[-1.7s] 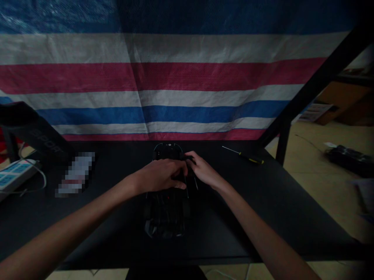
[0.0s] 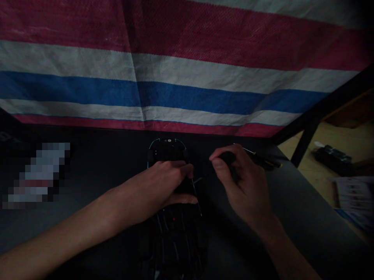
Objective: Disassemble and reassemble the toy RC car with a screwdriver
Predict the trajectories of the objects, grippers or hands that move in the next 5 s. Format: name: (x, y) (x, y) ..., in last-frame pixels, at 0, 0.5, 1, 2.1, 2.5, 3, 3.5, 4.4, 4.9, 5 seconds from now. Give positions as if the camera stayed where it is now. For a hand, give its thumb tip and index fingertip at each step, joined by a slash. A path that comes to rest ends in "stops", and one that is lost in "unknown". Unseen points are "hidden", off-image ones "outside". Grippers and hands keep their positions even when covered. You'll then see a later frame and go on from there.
black-handled screwdriver with red end: (217, 166) (214, 168) (215, 169) (214, 174) (218, 173) stops
right hand: (212, 161)/(211, 162) (208, 164)/(209, 166) (209, 166)/(208, 168) (215, 170)/(210, 171) (215, 163)/(216, 171) (215, 165)/(218, 174) (216, 165)/(218, 174) (212, 167)/(212, 168) (215, 168)/(216, 169) (214, 168)/(216, 171)

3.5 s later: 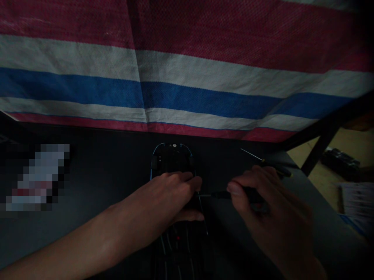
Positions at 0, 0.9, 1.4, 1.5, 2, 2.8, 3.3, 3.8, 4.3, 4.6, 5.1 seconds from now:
black-handled screwdriver with red end: (231, 195) (231, 192) (232, 190) (231, 191) (231, 199) (231, 193) (225, 186) (221, 187) (225, 192) (227, 192) (223, 192)
left hand: (211, 221)/(204, 200) (208, 223)/(203, 199) (212, 223)/(203, 201) (212, 224)/(203, 202) (210, 224)/(204, 202) (211, 223)/(203, 203) (210, 224)/(204, 202) (211, 225)/(203, 204) (207, 224)/(201, 203) (210, 226)/(203, 206) (211, 223)/(200, 211)
right hand: (230, 183)/(232, 194) (224, 183)/(225, 186) (228, 184)/(229, 187) (226, 185)/(229, 189) (224, 186)/(228, 195) (229, 180)/(234, 192) (220, 183)/(216, 186) (218, 187)/(210, 186) (217, 188)/(209, 190) (213, 182)/(215, 190) (216, 195)/(208, 195)

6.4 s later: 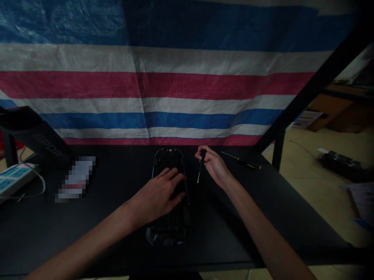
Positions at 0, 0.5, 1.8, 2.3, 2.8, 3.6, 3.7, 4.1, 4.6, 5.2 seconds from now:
black-handled screwdriver with red end: (201, 163) (189, 174) (190, 172) (191, 173) (193, 171) (206, 162) (208, 164) (211, 158) (156, 168) (152, 168)
left hand: (185, 194)/(187, 183) (185, 195)/(186, 187) (183, 181)/(180, 187) (189, 179)/(188, 181) (194, 183)/(190, 181) (157, 157)/(157, 147) (155, 161)/(155, 149) (158, 173)/(156, 152) (156, 175)/(155, 153) (156, 176)/(154, 152)
right hand: (203, 161)/(199, 153) (193, 174)/(185, 169) (191, 173)/(186, 170) (190, 173)/(185, 170) (192, 172)/(187, 168) (209, 159)/(205, 153) (207, 160)/(206, 155) (204, 153)/(210, 155) (150, 169)/(149, 171) (149, 170)/(146, 170)

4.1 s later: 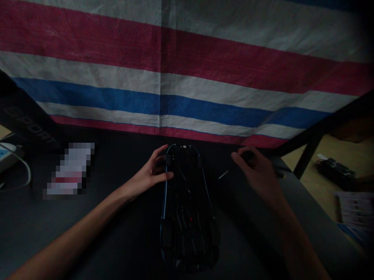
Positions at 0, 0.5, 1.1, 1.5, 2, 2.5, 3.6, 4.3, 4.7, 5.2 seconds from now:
black-handled screwdriver with red end: (240, 162) (179, 173) (173, 173) (175, 176) (176, 180) (173, 183) (173, 179) (175, 183) (172, 182) (175, 178)
right hand: (232, 155)/(237, 158) (170, 173)/(169, 175) (169, 175)/(165, 175) (169, 176)/(163, 172) (167, 179)/(163, 178) (163, 181)/(159, 181) (165, 177)/(164, 179) (163, 179)/(161, 178) (160, 178)/(154, 178) (164, 173)/(163, 176)

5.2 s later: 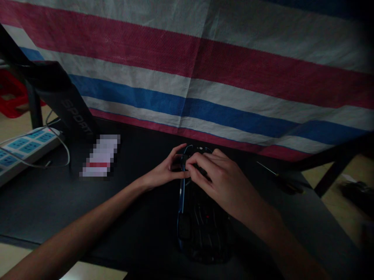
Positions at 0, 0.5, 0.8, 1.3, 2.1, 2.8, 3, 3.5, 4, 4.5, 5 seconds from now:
black-handled screwdriver with red end: (199, 174) (198, 177) (197, 174) (199, 175) (200, 171) (198, 173) (200, 173) (196, 178) (201, 172) (202, 174) (205, 180)
right hand: (190, 169)/(188, 172) (189, 174)/(186, 171) (192, 177)/(185, 170) (206, 178)/(197, 183) (198, 173)/(192, 164) (204, 176)/(192, 178) (202, 175)/(194, 181) (188, 183)/(180, 185) (196, 170)/(192, 170) (198, 174)/(194, 174) (207, 183)/(200, 187)

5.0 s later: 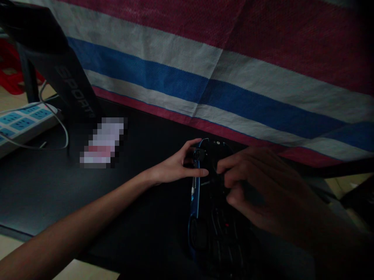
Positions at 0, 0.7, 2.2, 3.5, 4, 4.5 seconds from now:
right hand: (234, 185)/(229, 192) (232, 187)/(223, 196) (225, 172)/(218, 168) (223, 174)/(222, 173) (223, 175)/(222, 176) (233, 192)/(225, 190)

